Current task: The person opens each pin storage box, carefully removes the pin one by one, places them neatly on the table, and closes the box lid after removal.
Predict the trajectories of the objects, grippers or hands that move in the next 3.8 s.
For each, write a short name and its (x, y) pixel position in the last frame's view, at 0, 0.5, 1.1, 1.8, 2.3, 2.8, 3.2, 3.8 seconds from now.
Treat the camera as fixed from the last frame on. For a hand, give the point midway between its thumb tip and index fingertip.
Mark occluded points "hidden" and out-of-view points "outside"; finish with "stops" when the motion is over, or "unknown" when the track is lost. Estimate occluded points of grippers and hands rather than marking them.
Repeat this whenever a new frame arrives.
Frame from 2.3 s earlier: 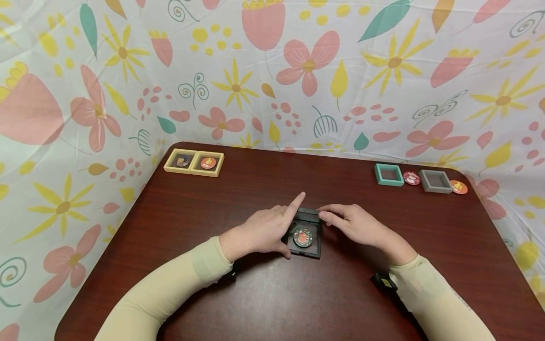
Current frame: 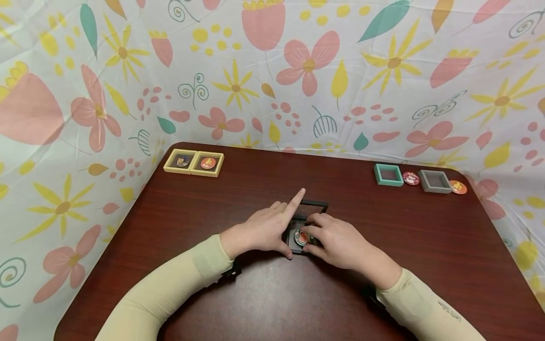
dark green round pin with orange center: (302, 237) (303, 237) (303, 237) (305, 236) (318, 223) (337, 197) (346, 183) (358, 176)
right hand: (312, 241) (312, 241) (313, 242) (315, 242) (327, 229) (346, 202) (354, 186) (368, 179)

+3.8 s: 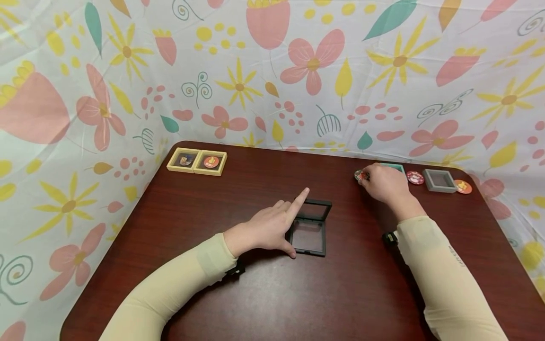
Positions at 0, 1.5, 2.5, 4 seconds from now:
right hand: (371, 179) (378, 176) (338, 195) (332, 210)

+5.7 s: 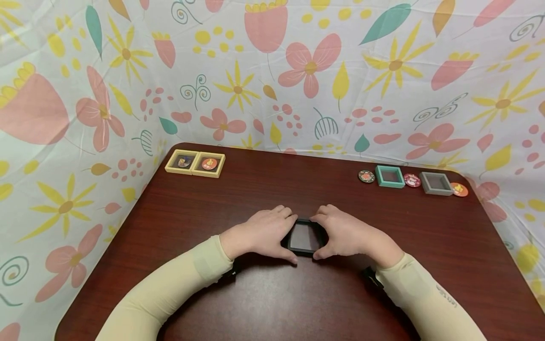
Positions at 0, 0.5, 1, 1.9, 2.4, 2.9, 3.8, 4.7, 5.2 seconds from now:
black hinged pin box: (304, 238) (304, 237) (304, 237) (303, 237) (303, 237) (303, 237) (304, 238) (314, 216) (337, 178)
left hand: (306, 239) (306, 237) (306, 238) (306, 239) (279, 197) (232, 162) (223, 164) stops
right hand: (321, 239) (320, 240) (320, 241) (321, 241) (322, 240) (321, 241) (322, 241) (330, 215) (352, 177)

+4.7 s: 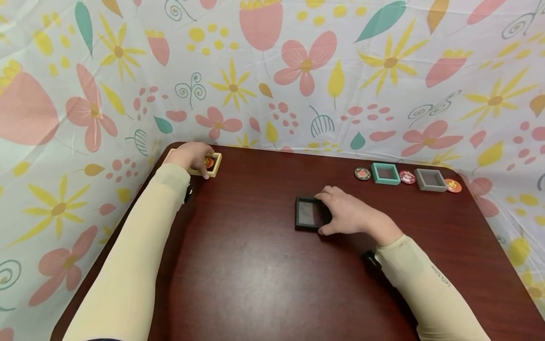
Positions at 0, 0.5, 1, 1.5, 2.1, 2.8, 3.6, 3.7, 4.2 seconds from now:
black hinged pin box: (311, 214) (333, 176) (337, 170) stops
yellow hinged pin box: (206, 164) (206, 164) (206, 164) (207, 165) (222, 163) (276, 200) (295, 224) stops
orange round pin with yellow figure: (208, 163) (208, 163) (208, 163) (208, 163) (223, 162) (277, 199) (295, 223) stops
left hand: (220, 165) (220, 165) (220, 164) (220, 164) (237, 166) (288, 203) (306, 228) (308, 225) (303, 223)
right hand: (327, 213) (348, 175) (352, 169) stops

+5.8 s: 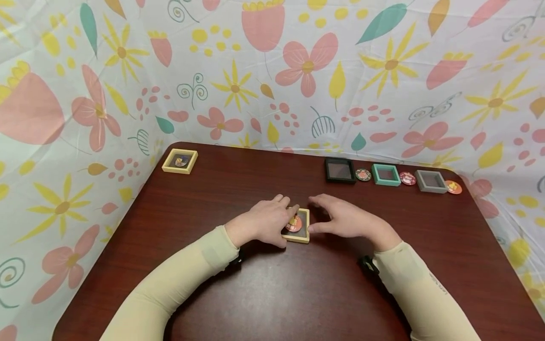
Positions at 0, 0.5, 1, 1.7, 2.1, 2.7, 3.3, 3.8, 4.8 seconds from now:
left hand: (301, 225) (296, 225) (292, 228) (293, 231) (293, 233) (293, 232) (293, 227) (295, 227) (298, 217)
right hand: (318, 213) (308, 227) (311, 226) (311, 228) (311, 228) (312, 227) (313, 224) (310, 220) (319, 204)

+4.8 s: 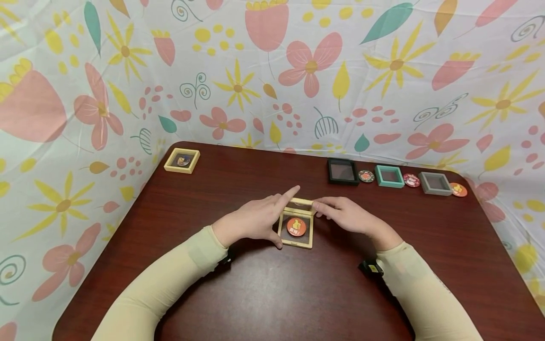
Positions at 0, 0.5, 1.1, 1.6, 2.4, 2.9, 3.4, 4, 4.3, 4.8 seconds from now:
orange round pin with yellow figure: (296, 226) (296, 226) (296, 226) (296, 226) (296, 227) (296, 227) (297, 228) (306, 219) (334, 202) (401, 191)
right hand: (321, 205) (323, 203) (324, 191) (317, 202) (304, 232) (305, 235) (307, 235) (315, 225) (342, 208) (408, 195)

